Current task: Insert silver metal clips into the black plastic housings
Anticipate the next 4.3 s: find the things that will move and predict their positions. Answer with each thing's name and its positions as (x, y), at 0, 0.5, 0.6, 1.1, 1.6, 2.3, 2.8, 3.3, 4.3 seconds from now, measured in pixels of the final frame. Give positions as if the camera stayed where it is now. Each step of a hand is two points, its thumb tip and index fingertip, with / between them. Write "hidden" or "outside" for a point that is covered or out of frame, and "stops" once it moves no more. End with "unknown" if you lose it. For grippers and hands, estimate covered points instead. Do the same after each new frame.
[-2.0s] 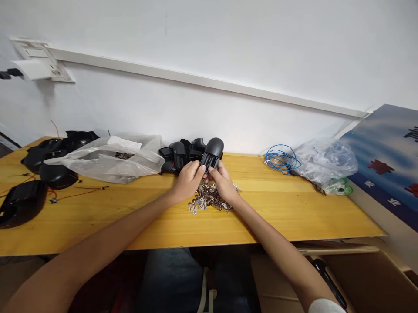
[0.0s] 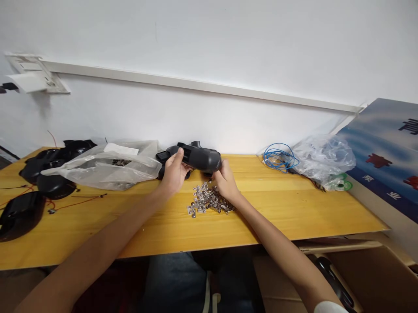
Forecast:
black plastic housing: (202, 159) (198, 189) (200, 192) (201, 198) (201, 198) (201, 199) (203, 199) (213, 165) (213, 157)
left hand: (181, 146)/(188, 154) (204, 160)/(202, 172) (207, 164)/(204, 175) (205, 170)/(199, 182) (205, 171)/(200, 184) (207, 173)/(202, 185) (206, 172)/(204, 180) (197, 162)/(198, 167) (202, 165)/(204, 177)
right hand: (213, 167)/(214, 166) (210, 172)/(209, 180) (210, 171)/(211, 180) (207, 175)/(214, 182) (207, 176)/(213, 183) (206, 177)/(214, 184) (208, 175)/(215, 182) (206, 173)/(206, 168) (207, 176)/(205, 172)

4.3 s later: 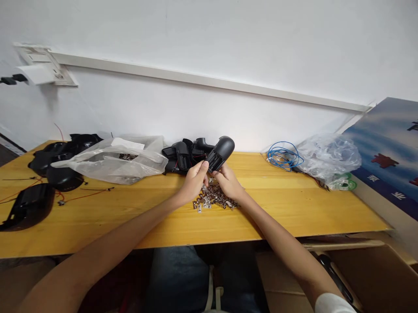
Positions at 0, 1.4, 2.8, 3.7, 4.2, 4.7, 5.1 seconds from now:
black plastic housing: (220, 153) (239, 149) (265, 163) stops
black plastic housing: hidden hidden (190, 151) (212, 154) (205, 152) (197, 154) (200, 152)
left hand: (210, 161)/(210, 173) (199, 159)/(193, 148) (189, 159)/(187, 142) (205, 158)/(203, 151) (201, 151)/(201, 152) (191, 149)/(201, 152) (194, 151)/(199, 154)
right hand: (214, 172)/(212, 168) (236, 150)/(242, 149) (219, 178)/(218, 176) (222, 169)/(222, 168) unknown

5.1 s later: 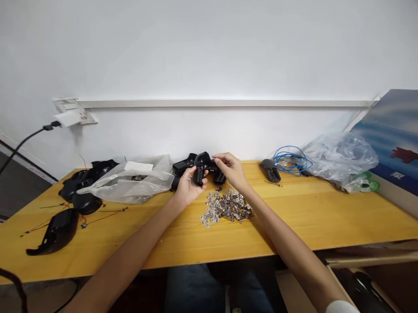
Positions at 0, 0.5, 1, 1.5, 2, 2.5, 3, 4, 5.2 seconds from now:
black plastic housing: (202, 167) (203, 170) (203, 164) (206, 164) (205, 162) (206, 161) (206, 162) (211, 164) (210, 159)
left hand: (197, 166)/(202, 168) (208, 172)/(202, 165) (204, 171)/(202, 162) (210, 174)/(209, 166) (213, 180)/(207, 165) (213, 180)/(206, 166) (209, 180)/(206, 164) (206, 175)/(203, 180) (198, 165)/(196, 165)
right hand: (213, 162)/(212, 161) (216, 169)/(218, 170) (213, 172)/(211, 172) (215, 171)/(214, 168) (210, 173)/(211, 173) (207, 177)/(212, 179) (207, 175)/(214, 175) (211, 179)/(213, 181) (207, 182)/(209, 180)

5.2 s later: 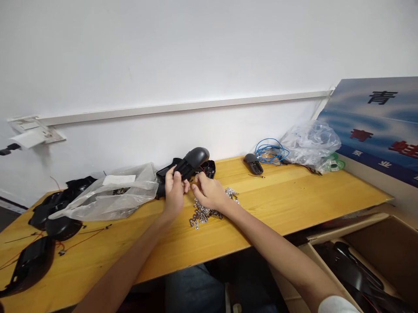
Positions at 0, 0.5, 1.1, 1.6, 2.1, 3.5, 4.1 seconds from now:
black plastic housing: (192, 163) (192, 201) (190, 208) (192, 208) (196, 166) (192, 170) (212, 163)
left hand: (179, 170)/(179, 171) (194, 174)/(193, 176) (199, 180)/(195, 185) (200, 180)/(197, 184) (186, 170)/(187, 174) (200, 180)/(193, 174) (203, 188)/(202, 174)
right hand: (192, 186)/(194, 183) (198, 178)/(199, 184) (196, 183)/(200, 191) (193, 183)/(201, 191) (196, 182)/(196, 176) unknown

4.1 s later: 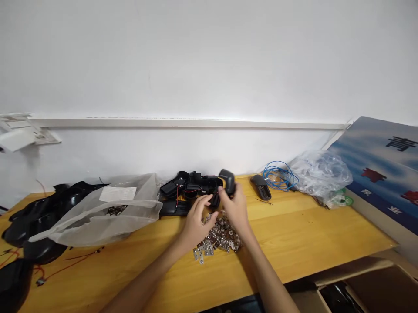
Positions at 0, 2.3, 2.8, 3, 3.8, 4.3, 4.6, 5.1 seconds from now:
left hand: (212, 212)/(212, 197) (207, 207)/(211, 206) (208, 206)/(211, 207) (209, 205)/(212, 206) (203, 200)/(197, 185) (199, 199)/(198, 186) (198, 199)/(197, 188) (201, 200)/(197, 185)

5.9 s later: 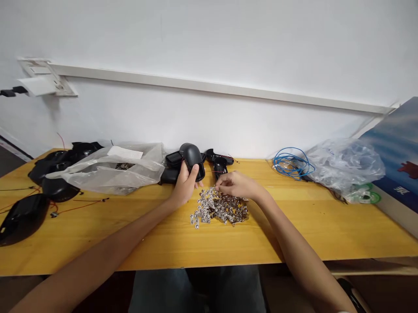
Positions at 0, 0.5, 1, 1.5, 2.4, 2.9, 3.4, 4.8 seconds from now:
black plastic housing: (193, 161) (195, 158) (200, 160) (203, 161) (204, 160) (203, 160) (201, 160) (205, 164)
left hand: (198, 164)/(197, 161) (203, 169)/(202, 163) (211, 180)/(206, 164) (215, 186)/(210, 165) unknown
right hand: (216, 188)/(219, 191) (220, 185)/(216, 184) (215, 174)/(215, 174) (210, 177)/(213, 178) (212, 176)/(217, 182) (213, 177)/(217, 184) (210, 176)/(214, 183) (212, 185)/(215, 184)

